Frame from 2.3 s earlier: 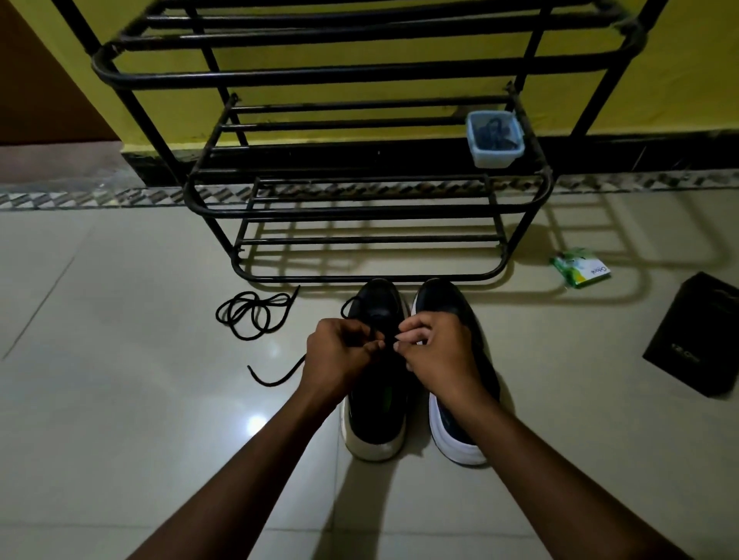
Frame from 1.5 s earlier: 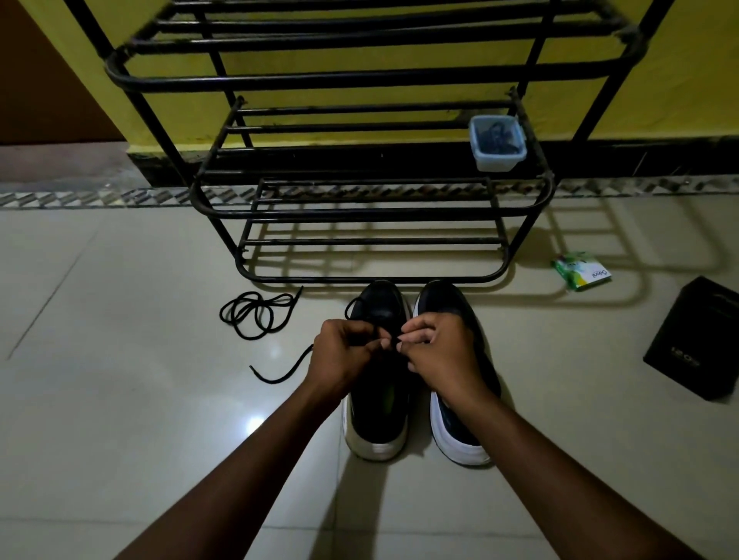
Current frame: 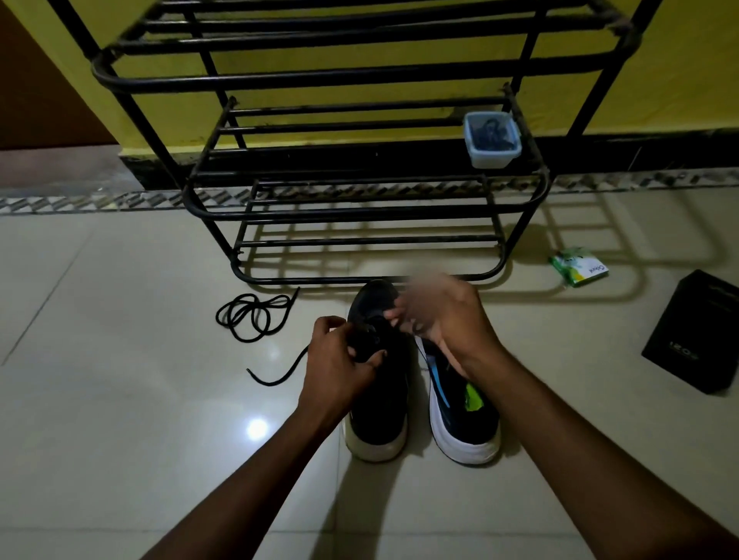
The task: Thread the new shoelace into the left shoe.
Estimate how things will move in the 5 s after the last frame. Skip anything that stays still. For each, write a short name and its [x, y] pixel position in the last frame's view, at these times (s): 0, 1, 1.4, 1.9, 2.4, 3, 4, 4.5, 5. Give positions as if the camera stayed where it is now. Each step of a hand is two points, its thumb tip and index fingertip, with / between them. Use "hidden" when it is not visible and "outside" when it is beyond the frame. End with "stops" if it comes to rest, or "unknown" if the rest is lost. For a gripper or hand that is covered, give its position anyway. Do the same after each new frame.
black shoelace: [372, 328] [400, 300] [392, 314] [379, 326] [360, 339] [359, 341] [336, 355] [334, 356] [347, 349]
left hand: [385, 352]/[368, 330] [367, 296]/[372, 296] [350, 315]/[341, 301] [362, 355]/[363, 355] [354, 355]/[360, 354] [354, 345]/[360, 355] [333, 327]/[330, 340] [337, 324]/[332, 337] [349, 342]/[342, 345]
right hand: [422, 288]/[414, 302] [424, 305]/[415, 304] [427, 319]/[427, 324] [408, 326]/[405, 325] [365, 342]/[366, 337] [378, 364]/[373, 346] [393, 360]/[391, 342] [398, 359]/[393, 339] [384, 361]/[387, 336]

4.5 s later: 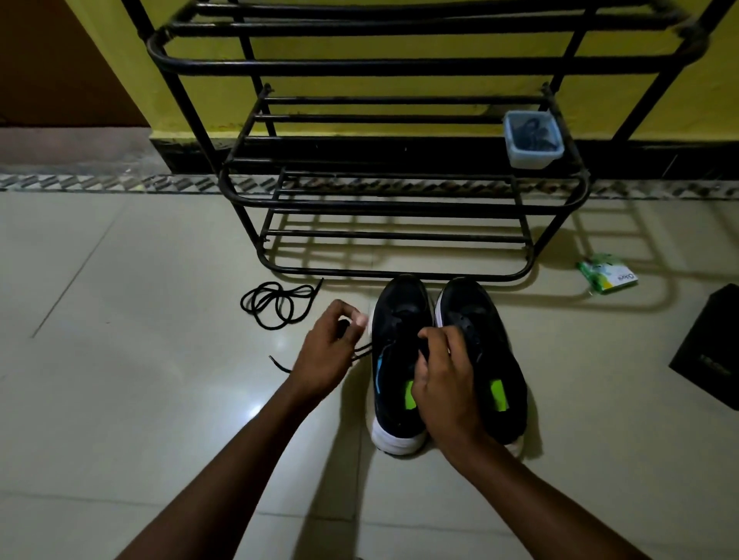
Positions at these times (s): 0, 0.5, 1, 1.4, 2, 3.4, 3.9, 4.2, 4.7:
black shoelace: [361, 349] [375, 342] [357, 312] [348, 331] [385, 327] [406, 334] [410, 336] [409, 329] [414, 336]
left hand: [366, 317]/[360, 329] [376, 336]/[370, 338] [337, 311]/[343, 313] [295, 359]/[310, 359] [390, 342]/[381, 343] [417, 346]/[414, 344] [414, 351]/[411, 342] [408, 347]/[388, 335] [408, 350]/[383, 329]
right hand: [424, 355]/[421, 335] [410, 357]/[415, 332] [373, 311]/[373, 311] [403, 302]/[401, 305] [418, 355]/[417, 337] [421, 355]/[430, 328] [434, 343]/[424, 335] [453, 311]/[442, 303] [459, 292]/[453, 309]

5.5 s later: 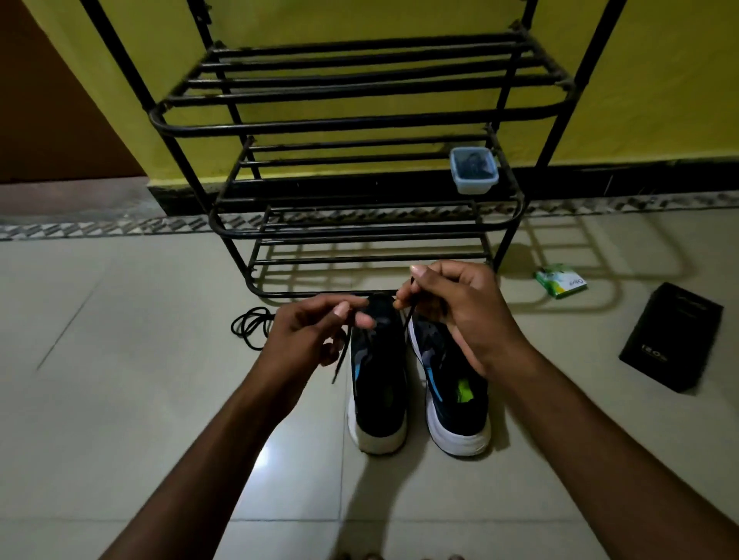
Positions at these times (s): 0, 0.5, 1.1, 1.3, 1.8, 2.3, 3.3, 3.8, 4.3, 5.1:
black shoelace: [375, 329] [379, 292] [385, 268] [382, 267] [375, 267] [375, 317] [386, 350] [381, 348] [377, 345] [365, 295]
left hand: [345, 307]/[363, 304] [368, 275]/[371, 297] [363, 235]/[370, 233] [362, 232]/[362, 223] [357, 227]/[354, 232] [351, 261]/[351, 270] [385, 336]/[375, 343] [374, 344]/[366, 345] [362, 338]/[363, 343] [344, 289]/[342, 310]
right hand: [414, 267]/[412, 291] [424, 262]/[417, 260] [402, 217]/[398, 221] [394, 219]/[394, 210] [382, 218]/[386, 208] [404, 253]/[401, 259] [394, 371]/[396, 337] [395, 369]/[397, 340] [394, 376]/[396, 343] [403, 262]/[406, 232]

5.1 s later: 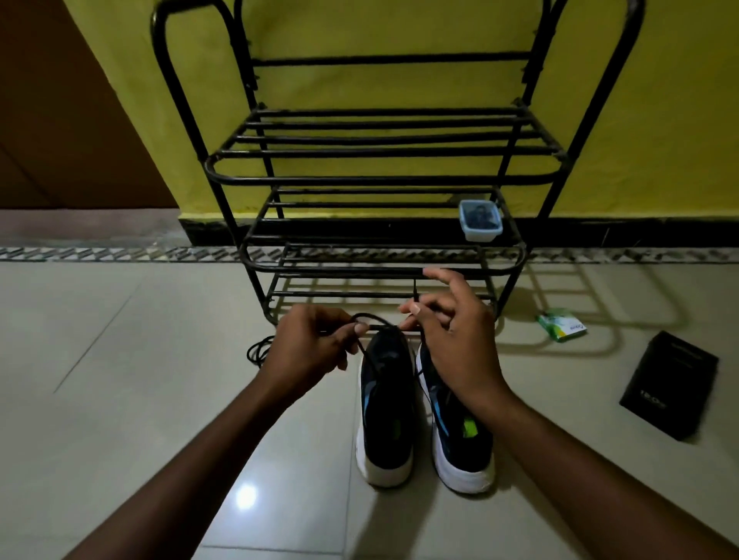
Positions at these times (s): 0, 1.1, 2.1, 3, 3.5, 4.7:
black shoelace: [382, 329] [407, 305] [404, 307] [374, 383] [396, 355] [374, 346]
left hand: [364, 322]/[361, 342] [395, 261]/[395, 255] [385, 256]/[387, 260] [341, 382]/[348, 385] [396, 348]/[400, 348] [367, 309]/[365, 322]
right hand: [418, 301]/[421, 275] [416, 264]/[441, 247] [415, 269]/[437, 250] [403, 381]/[401, 380] [405, 339]/[404, 338] [379, 344]/[386, 356]

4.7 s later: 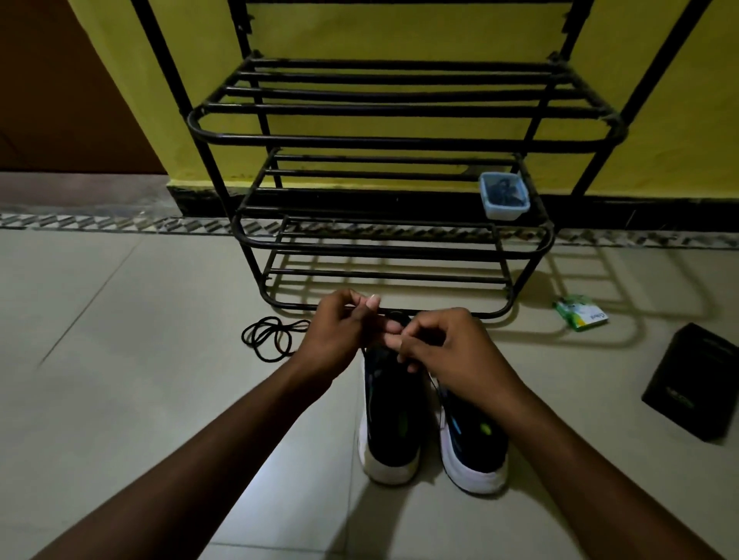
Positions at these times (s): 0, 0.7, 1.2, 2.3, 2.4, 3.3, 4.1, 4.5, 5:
black shoelace: [383, 338] [416, 329] [405, 327] [396, 365] [397, 369] [394, 376] [395, 380] [391, 382] [401, 363]
left hand: [376, 295]/[374, 310] [415, 332]/[409, 335] [411, 338]/[391, 340] [364, 353]/[353, 364] [350, 358]/[339, 370] [344, 366]/[333, 375] [372, 378]/[371, 364] [360, 385]/[369, 386] [391, 345]/[392, 371]
right hand: [390, 337]/[398, 350] [430, 305]/[424, 307] [427, 313]/[418, 310] [451, 351]/[467, 366] [464, 354]/[481, 366] [488, 367]/[504, 384] [443, 358]/[442, 349] [413, 374]/[417, 378] [413, 349]/[413, 365]

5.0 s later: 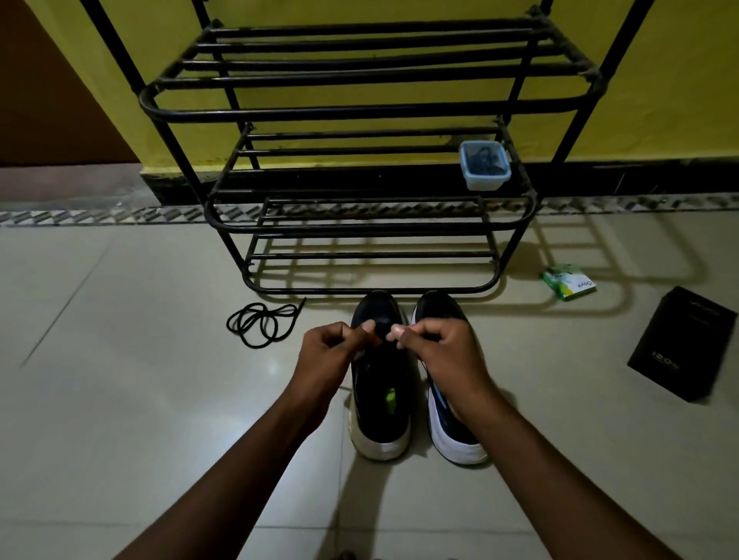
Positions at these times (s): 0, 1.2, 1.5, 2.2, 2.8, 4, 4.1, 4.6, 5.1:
black shoelace: [382, 342] [380, 333] [378, 335] [377, 344] [380, 346] [383, 324] [384, 327] [378, 330] [373, 329]
left hand: [372, 324]/[372, 350] [381, 334]/[373, 324] [375, 334]/[367, 327] [318, 352]/[341, 340] [328, 350]/[351, 340] [380, 321]/[376, 329] [383, 330]/[382, 338] [379, 337]/[373, 332] [369, 330]/[368, 321]
right hand: [394, 327]/[395, 343] [396, 331]/[377, 323] [385, 324]/[379, 327] [419, 338]/[410, 334] [423, 339]/[414, 336] [400, 315]/[390, 309] [402, 319]/[384, 312] [381, 328]/[377, 317] [385, 325]/[381, 313]

